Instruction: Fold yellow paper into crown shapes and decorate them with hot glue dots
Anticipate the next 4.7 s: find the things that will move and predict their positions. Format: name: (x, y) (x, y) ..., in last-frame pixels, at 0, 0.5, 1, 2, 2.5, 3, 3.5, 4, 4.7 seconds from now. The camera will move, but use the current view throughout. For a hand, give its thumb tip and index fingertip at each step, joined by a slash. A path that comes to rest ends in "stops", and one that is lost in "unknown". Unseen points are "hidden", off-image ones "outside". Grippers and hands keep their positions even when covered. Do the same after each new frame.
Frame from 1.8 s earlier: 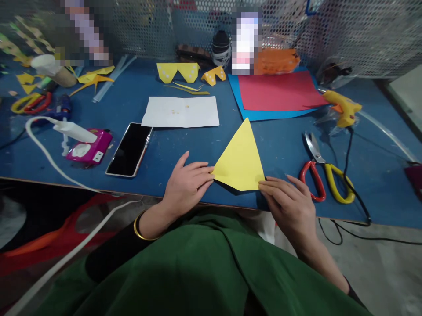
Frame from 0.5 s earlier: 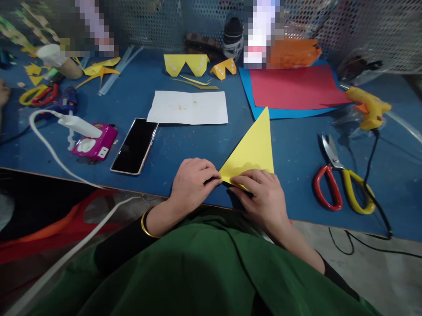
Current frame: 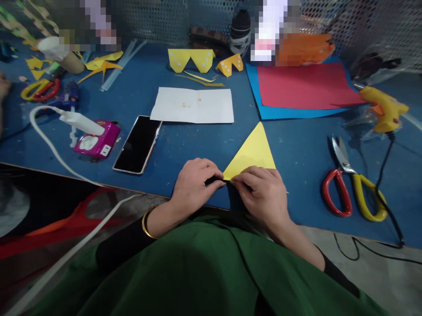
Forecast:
yellow folded paper triangle: (254, 158) (254, 157) (254, 155) (252, 142) (307, 79) (271, 85) (279, 98) (282, 99) (298, 97)
left hand: (225, 179)/(223, 179) (221, 173)/(221, 178) (223, 175)/(222, 177) (240, 151)/(235, 157) (249, 44)/(235, 53) (280, 122)/(279, 116) (285, 131)/(283, 126) (289, 130)/(289, 130) (282, 99)/(282, 86)
right hand: (235, 177)/(233, 184) (235, 174)/(235, 181) (236, 173)/(236, 181) (273, 158)/(263, 149) (332, 84)/(323, 99) (302, 89)/(296, 100) (335, 81)/(325, 99) (340, 77)/(322, 99) (316, 98)/(317, 106)

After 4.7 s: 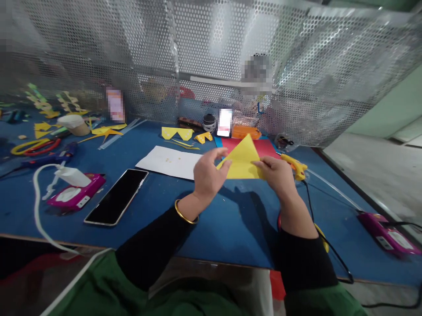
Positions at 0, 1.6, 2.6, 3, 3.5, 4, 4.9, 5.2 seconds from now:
yellow folded paper triangle: (243, 162) (250, 165) (228, 222) (227, 196) (226, 194) stops
left hand: (233, 163)/(232, 156) (242, 172)/(240, 166) (208, 242)/(210, 246) (211, 206)/(210, 210) (212, 209)/(211, 213) (211, 201)/(209, 206) (209, 205)/(208, 202) (215, 203)/(218, 206)
right hand: (255, 162)/(257, 166) (274, 166)/(274, 170) (253, 253)/(248, 248) (246, 215)/(246, 219) (240, 210)/(240, 216) (239, 207)/(242, 211) (237, 205)/(244, 207) (238, 206)/(244, 207)

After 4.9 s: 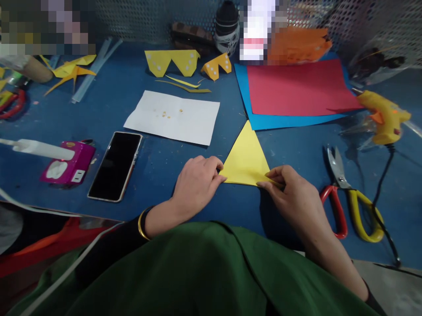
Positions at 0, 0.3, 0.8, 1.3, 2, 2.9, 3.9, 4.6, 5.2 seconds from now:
yellow folded paper triangle: (247, 161) (248, 160) (246, 160) (245, 161) (247, 161) (247, 161) (247, 161) (242, 163) (255, 135)
left hand: (222, 177)/(220, 173) (230, 179)/(234, 180) (242, 205)/(246, 181) (248, 211)/(249, 182) (246, 211)/(244, 191) (241, 218)/(236, 179) (232, 211)/(225, 182) (225, 180)/(222, 180) (275, 104)/(263, 101)
right hand: (259, 178)/(268, 179) (259, 178)/(268, 178) (260, 180)/(268, 178) (272, 179)/(278, 179) (248, 205)/(247, 182) (256, 209)/(265, 184) (263, 208)/(271, 185) (261, 181)/(268, 181) (336, 122)/(306, 120)

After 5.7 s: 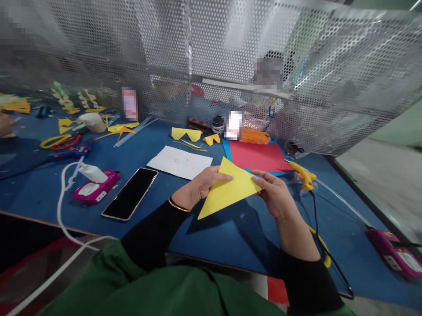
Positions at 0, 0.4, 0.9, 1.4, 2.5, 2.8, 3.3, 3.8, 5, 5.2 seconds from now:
yellow folded paper triangle: (227, 187) (227, 182) (223, 174) (221, 169) (204, 160) (208, 165) (209, 168) stops
scissors with red and yellow handles: (297, 226) (296, 225) (296, 223) (305, 226) (253, 193) (255, 194) (253, 194) stops
left hand: (237, 180)/(236, 175) (233, 174)/(229, 167) (226, 167)/(224, 160) (225, 163)/(223, 157) (207, 154)/(205, 145) (211, 159)/(210, 150) (213, 162)/(214, 151) (214, 162)/(215, 151) (214, 161)/(213, 155) (213, 156)/(211, 153)
right hand: (251, 176)/(250, 172) (296, 231)/(301, 226) (296, 231)/(302, 229) (302, 231)/(304, 220) (266, 203)/(243, 192) (264, 203)/(243, 191) (259, 205)/(243, 194) (256, 202)/(241, 196) (247, 199)/(241, 198) (246, 202)/(241, 199)

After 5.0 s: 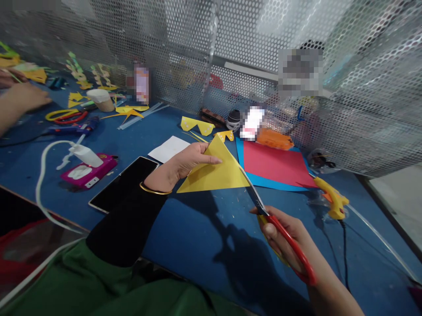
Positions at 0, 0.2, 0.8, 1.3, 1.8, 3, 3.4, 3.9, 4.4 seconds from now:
yellow folded paper triangle: (216, 170) (214, 171) (214, 175) (219, 182) (219, 182) (221, 189) (222, 192) (222, 191) (226, 196)
left hand: (225, 163)/(225, 154) (225, 157)/(222, 151) (227, 163)/(225, 155) (231, 171)/(231, 163) (231, 171)/(231, 163) (234, 177)/(234, 170) (236, 180)/(235, 173) (236, 170)/(235, 158) (239, 175)/(239, 166)
right hand: (261, 221)/(250, 214) (259, 224)/(250, 214) (270, 232)/(249, 215) (263, 227)/(246, 215) (255, 222)/(244, 215) (254, 224)/(250, 227) (252, 223)/(249, 226) (253, 219)/(260, 233) (255, 224)/(256, 233)

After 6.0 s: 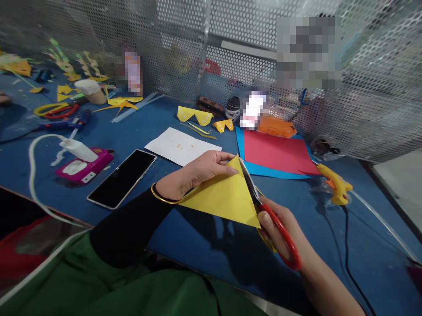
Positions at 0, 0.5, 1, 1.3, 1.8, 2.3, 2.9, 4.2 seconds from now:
yellow folded paper triangle: (227, 196) (229, 200) (223, 189) (218, 169) (228, 185) (228, 235) (235, 195) (237, 180)
scissors with red and yellow handles: (262, 208) (264, 208) (296, 195) (279, 202) (281, 210) stops
yellow paper offcut strip: hidden hidden (257, 212) (257, 212) (244, 205) (205, 168) (172, 124) hidden
left hand: (240, 174)/(244, 163) (241, 178)/(244, 167) (235, 163)/(235, 162) (220, 143)/(215, 143) (233, 156)/(229, 157) (259, 205)/(250, 202) (241, 163)/(236, 167) (177, 126)/(171, 124)
right hand: (254, 212)/(253, 218) (256, 208)/(249, 213) (276, 198)/(283, 188) (278, 203)/(276, 193) (249, 206)/(253, 206) (225, 149)/(233, 158) (268, 154)/(243, 172) (252, 179)/(245, 179)

